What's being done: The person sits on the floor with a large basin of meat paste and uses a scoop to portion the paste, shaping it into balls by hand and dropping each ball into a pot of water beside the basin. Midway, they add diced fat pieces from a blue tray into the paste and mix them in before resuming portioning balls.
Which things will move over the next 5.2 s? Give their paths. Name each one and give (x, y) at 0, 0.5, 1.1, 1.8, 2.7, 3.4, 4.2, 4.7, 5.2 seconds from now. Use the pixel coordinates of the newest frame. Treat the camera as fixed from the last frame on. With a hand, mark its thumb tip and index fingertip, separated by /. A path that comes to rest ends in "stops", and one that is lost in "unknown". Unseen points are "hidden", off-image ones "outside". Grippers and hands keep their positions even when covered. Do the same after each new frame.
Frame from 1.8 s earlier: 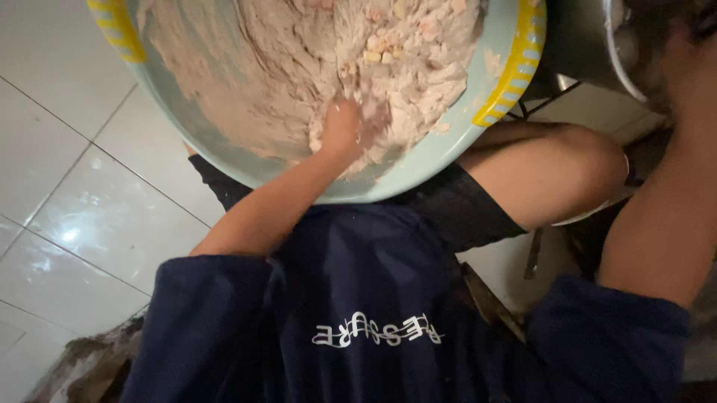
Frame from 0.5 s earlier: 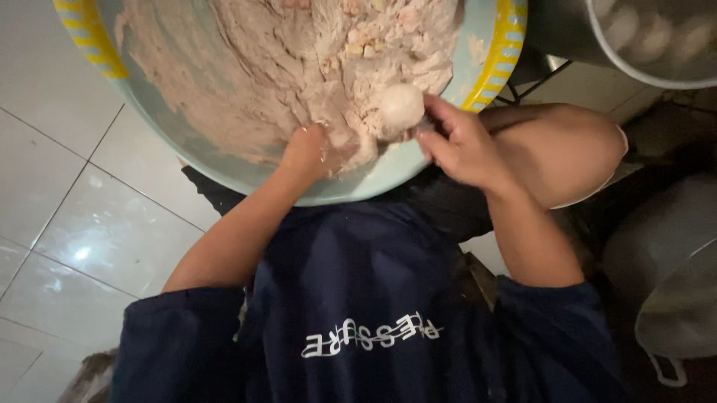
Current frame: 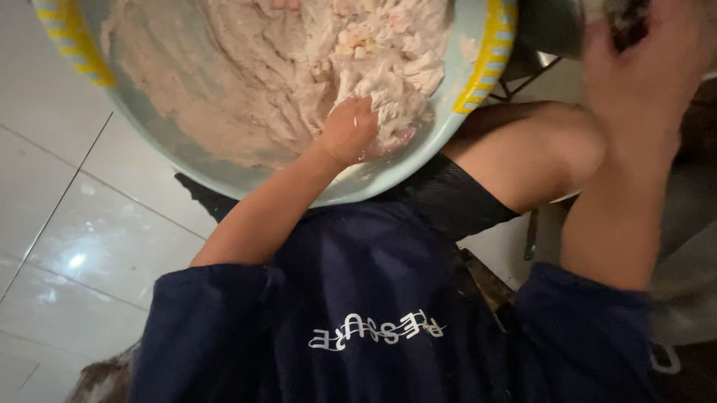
small scoop with dark handle: (622, 17) (614, 27) (430, 102) (620, 21) (423, 105) (468, 116) (471, 96) (473, 84) (422, 133)
pale meatball: hidden (387, 102) (405, 107) outside hidden hidden hidden hidden hidden
pale meatball: hidden hidden hidden hidden (380, 109) (460, 90) hidden hidden hidden
pale meatball: hidden hidden hidden hidden hidden hidden hidden (380, 91) (403, 115)
left hand: (392, 136)/(372, 119) (402, 106)/(392, 89) (411, 120)/(402, 91) (358, 127)/(336, 118) (396, 126)/(381, 95) (329, 96)/(294, 105) (368, 100)/(351, 91) (396, 111)/(378, 86) (406, 138)/(395, 119)
right hand: (595, 44)/(615, 15) (600, 60)/(619, 32) (440, 134)/(442, 87) (606, 42)/(604, 21) (434, 133)/(438, 84) (474, 122)/(458, 92) (666, 38)/(681, 26) (480, 109)/(487, 77) (422, 146)/(414, 94)

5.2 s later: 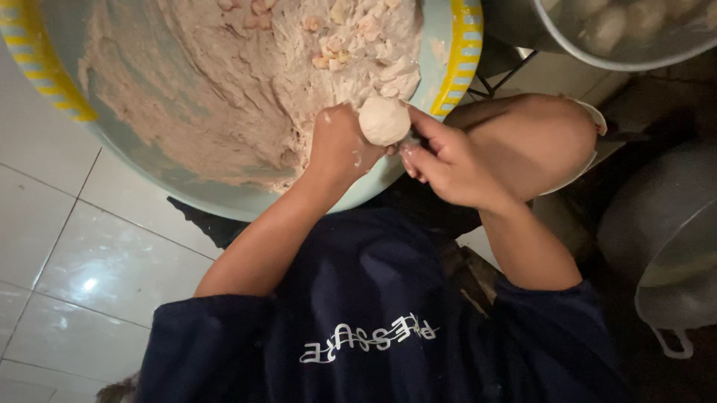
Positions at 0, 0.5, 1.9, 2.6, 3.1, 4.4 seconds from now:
small scoop with dark handle: (403, 138) (557, 52) (408, 120) outside hidden (392, 145)
pale meatball: (384, 121) (564, 5) hidden hidden hidden hidden
left hand: (390, 142)/(377, 125) (365, 151)/(333, 141) (396, 126)/(385, 104) (328, 139)/(311, 124) (347, 105)/(324, 107) (374, 139)/(360, 128)
right hand: (404, 150)/(391, 100) (564, 63)/(554, 25) (410, 139)/(403, 89) outside (645, 18)/(643, 16) (395, 158)/(382, 111)

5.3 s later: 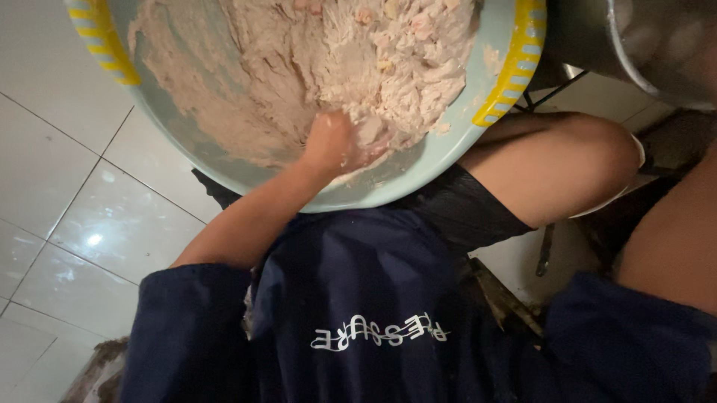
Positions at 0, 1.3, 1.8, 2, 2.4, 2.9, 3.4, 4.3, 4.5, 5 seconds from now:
small scoop with dark handle: hidden (435, 137) hidden hidden hidden (448, 108) (463, 128) (495, 84) (504, 72) (458, 121)
pale meatball: hidden hidden hidden hidden hidden (408, 115) (450, 103) hidden hidden hidden
pale meatball: hidden hidden hidden hidden hidden hidden hidden (416, 86) (426, 99) (442, 98)
left hand: (387, 145)/(365, 130) (411, 140)/(392, 123) (394, 157)/(370, 140) (387, 138)/(372, 121) (398, 97)/(386, 89) (428, 129)/(416, 93) (414, 137)/(391, 118) (423, 104)/(414, 85) (450, 111)/(439, 80) (432, 121)/(411, 110)

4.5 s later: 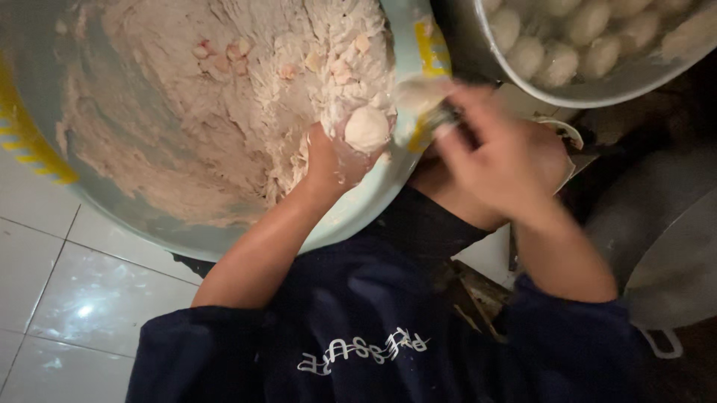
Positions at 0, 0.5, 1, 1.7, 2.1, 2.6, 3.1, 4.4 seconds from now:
small scoop with dark handle: (426, 98) (399, 145) outside outside (409, 124) (411, 122) (397, 154) (532, 38)
pale meatball: hidden hidden hidden hidden (364, 132) (359, 129) (379, 134) hidden
left hand: (391, 135)/(374, 109) (380, 144)/(358, 137) (368, 122)/(342, 116) (357, 116)/(364, 112) (388, 144)/(366, 112) (385, 135)/(362, 111) (381, 156)/(356, 135) (356, 96)/(363, 101)
right hand: (453, 128)/(453, 83) (406, 153)/(391, 122) (596, 1)/outside (579, 55)/(595, 20) (429, 160)/(431, 112) (425, 157)/(429, 104) (399, 165)/(383, 128) (522, 85)/(540, 62)

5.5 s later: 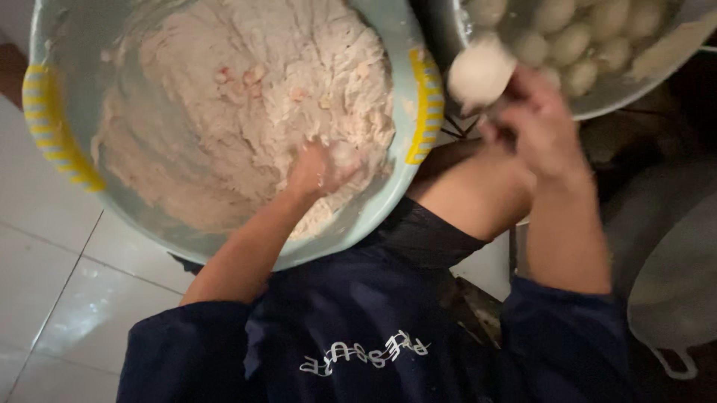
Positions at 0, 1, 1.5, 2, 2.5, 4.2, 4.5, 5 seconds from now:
small scoop with dark handle: (491, 106) (411, 126) (420, 148) (575, 10) (426, 119) hidden (509, 67) (424, 118)
pale meatball: hidden (381, 136) (405, 128) hidden hidden hidden hidden hidden
left hand: (360, 160)/(339, 147) (395, 143)/(382, 114) (380, 156)/(373, 147) (397, 108)/(372, 104) (384, 138)/(373, 122) (337, 131)/(328, 127) (352, 116)/(355, 113) (359, 132)/(353, 110)
right hand: (499, 112)/(488, 65) (428, 156)/(426, 114) (430, 156)/(417, 124) (585, 26)/outside (444, 143)/(449, 116) (581, 59)/(588, 41) (505, 102)/(530, 70) (436, 152)/(443, 124)

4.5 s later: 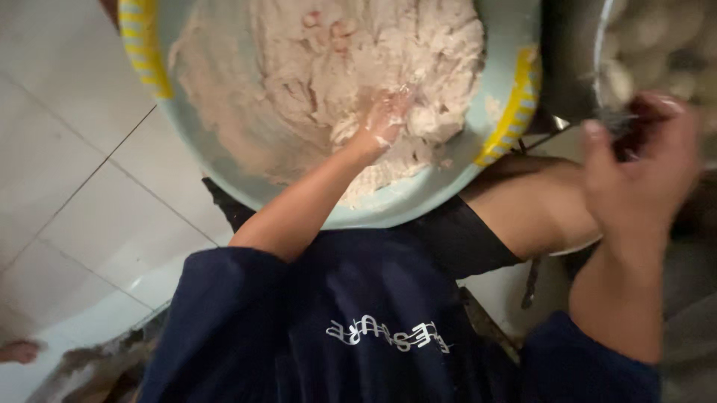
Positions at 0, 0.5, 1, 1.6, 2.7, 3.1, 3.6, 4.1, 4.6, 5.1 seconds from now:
small scoop with dark handle: (614, 95) (505, 122) (467, 133) (479, 160) (416, 126) (454, 114) (453, 136) (577, 122) (710, 37) (513, 116)
pale meatball: hidden (412, 127) (424, 136) (464, 137) hidden hidden hidden hidden hidden hidden
pale meatball: hidden hidden hidden hidden hidden hidden (425, 133) (583, 85) hidden hidden
pale meatball: hidden hidden hidden hidden hidden hidden hidden hidden (343, 91) (421, 121)
left hand: (418, 100)/(421, 99) (430, 118)/(427, 94) (440, 148)/(431, 116) (375, 126)/(341, 108) (351, 97)/(355, 75) (396, 124)/(378, 72) (425, 154)/(417, 124) (375, 144)/(355, 133) (355, 96)/(347, 93) (440, 136)/(436, 113)
right hand: (595, 130)/(636, 104) (505, 159)/(522, 134) (475, 169)/(488, 121) (486, 168)/(477, 129) (472, 180)/(482, 123) (514, 185)/(535, 115) (456, 166)/(463, 115) (580, 128)/(574, 96) (688, 60)/outside (525, 146)/(541, 115)

